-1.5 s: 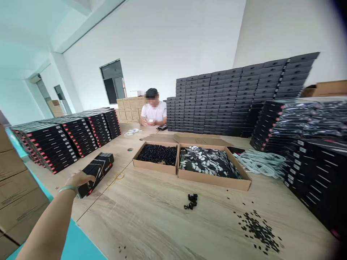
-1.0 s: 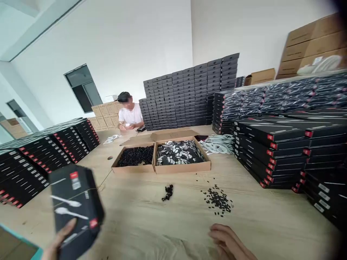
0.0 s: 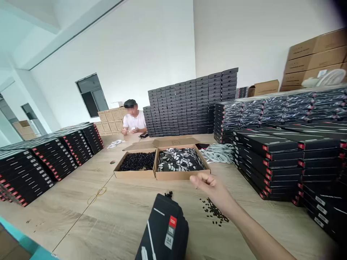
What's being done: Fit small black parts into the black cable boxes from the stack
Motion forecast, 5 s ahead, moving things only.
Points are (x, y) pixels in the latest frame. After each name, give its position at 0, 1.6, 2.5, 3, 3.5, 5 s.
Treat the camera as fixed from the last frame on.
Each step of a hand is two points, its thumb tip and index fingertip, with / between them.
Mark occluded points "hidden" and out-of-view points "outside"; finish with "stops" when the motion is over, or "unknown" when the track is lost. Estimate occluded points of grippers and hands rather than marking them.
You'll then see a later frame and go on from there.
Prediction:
stack of flat black cable boxes: (164, 235) (134, 198) stops
yellow rubber band: (193, 181) (130, 233) (99, 195) stops
black cable box with window: hidden hidden hidden (136, 185) (134, 187) (207, 245)
left hand: (143, 216)/(145, 214) (128, 228)/(128, 232) (117, 193)/(113, 190) (139, 209)/(125, 186) (137, 204)/(124, 185) (209, 242)/(224, 243)
right hand: (191, 177)/(203, 191) (173, 226)/(167, 227) (171, 235)/(167, 246) (172, 241)/(168, 252) (136, 226)/(130, 210) (218, 214)/(221, 216)

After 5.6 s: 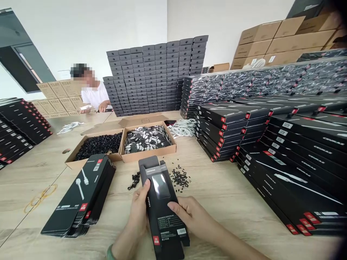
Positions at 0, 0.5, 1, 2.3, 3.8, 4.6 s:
black cable box with window: (163, 206) (148, 198) (161, 236) (177, 224) (181, 234) (177, 235)
left hand: (150, 179)/(158, 182) (131, 179)/(136, 176) (174, 207)/(192, 219) (164, 192)/(165, 190) (178, 205)/(168, 197) (174, 199)/(171, 192)
right hand: (168, 203)/(175, 219) (167, 201)/(167, 203) (186, 205)/(180, 199) (178, 188)/(175, 191) (179, 198)/(171, 194) (177, 202)/(168, 191)

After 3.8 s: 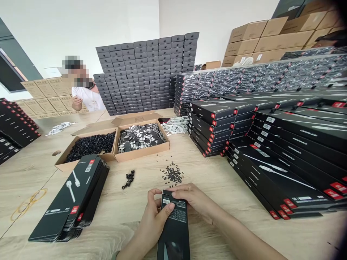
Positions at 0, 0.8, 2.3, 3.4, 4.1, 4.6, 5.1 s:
black cable box with window: (174, 227) (170, 229) (156, 228) (163, 228) (161, 226) (159, 227) (153, 215)
left hand: (171, 200)/(162, 194) (167, 195)/(164, 189) (132, 184)/(154, 202) (160, 198)/(175, 213) (161, 196)/(177, 213) (154, 198)/(179, 217) (147, 182)/(169, 195)
right hand: (172, 193)/(164, 191) (170, 198)/(162, 187) (180, 206)/(173, 195) (172, 185)/(171, 185) (176, 177)/(176, 181) (138, 170)/(129, 172) unknown

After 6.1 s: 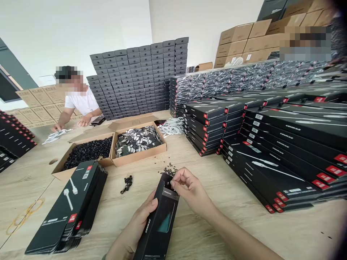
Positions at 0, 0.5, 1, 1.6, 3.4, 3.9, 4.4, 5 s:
black cable box with window: (159, 220) (163, 225) (162, 223) (160, 222) (221, 166) (276, 170) (281, 166) (274, 162)
black cable box with window: hidden hidden hidden hidden (69, 194) (85, 177) (99, 163) (150, 199)
left hand: (158, 197)/(165, 184) (161, 200)/(167, 188) (165, 204)/(169, 187) (162, 205)/(166, 186) (114, 187)/(94, 172) unknown
right hand: (171, 179)/(176, 181) (172, 182)/(178, 185) (169, 183)/(173, 186) (170, 182)/(178, 181) (230, 184)/(227, 162) (246, 183)/(228, 169) (260, 190)/(238, 170) (198, 185)/(188, 172)

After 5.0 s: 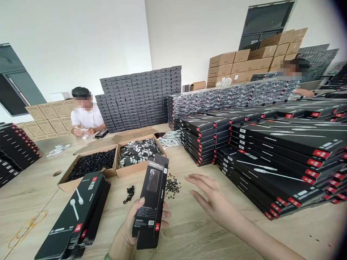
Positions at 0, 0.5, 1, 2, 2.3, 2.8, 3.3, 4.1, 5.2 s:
black cable box with window: (151, 201) (157, 201) (157, 209) (159, 219) (159, 220) (187, 210) (152, 216) (150, 200) (157, 202)
small black plastic part: hidden hidden hidden hidden hidden hidden (149, 172) (153, 171) (156, 171)
left hand: (146, 195)/(165, 196) (159, 202)/(161, 201) (148, 187)/(154, 185) (152, 190)/(152, 179) (153, 191)/(157, 183) (169, 226)/(191, 213) (147, 229)/(157, 216) (155, 201)/(146, 174) (158, 203)/(147, 176)
right hand: (193, 190)/(185, 178) (155, 172)/(161, 170) (151, 177)/(151, 182) (155, 184)/(156, 183) (155, 178)/(157, 182) (142, 185)/(137, 185) (147, 174)/(147, 174) (156, 170)/(158, 167) (157, 164)/(155, 167)

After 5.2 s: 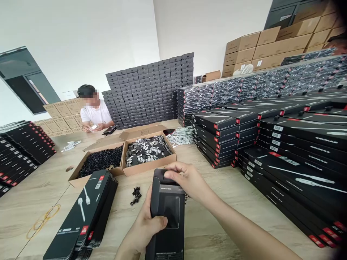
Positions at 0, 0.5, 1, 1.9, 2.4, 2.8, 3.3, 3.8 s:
black cable box with window: (168, 217) (139, 192) (160, 231) (182, 231) (182, 236) (184, 237) (185, 246) (188, 249)
left hand: (168, 216)/(156, 180) (109, 193)/(129, 172) (133, 197)/(167, 205) (169, 201)/(159, 183) (167, 200)/(166, 195) (169, 201)/(167, 196) (177, 207)/(173, 201) (180, 211)/(176, 203)
right hand: (166, 169)/(164, 171) (167, 200)/(160, 195) (188, 202)/(175, 192) (180, 193)/(179, 183) (181, 195)/(178, 193) (183, 194)/(177, 191) (186, 191)/(174, 194) (184, 201)/(178, 199)

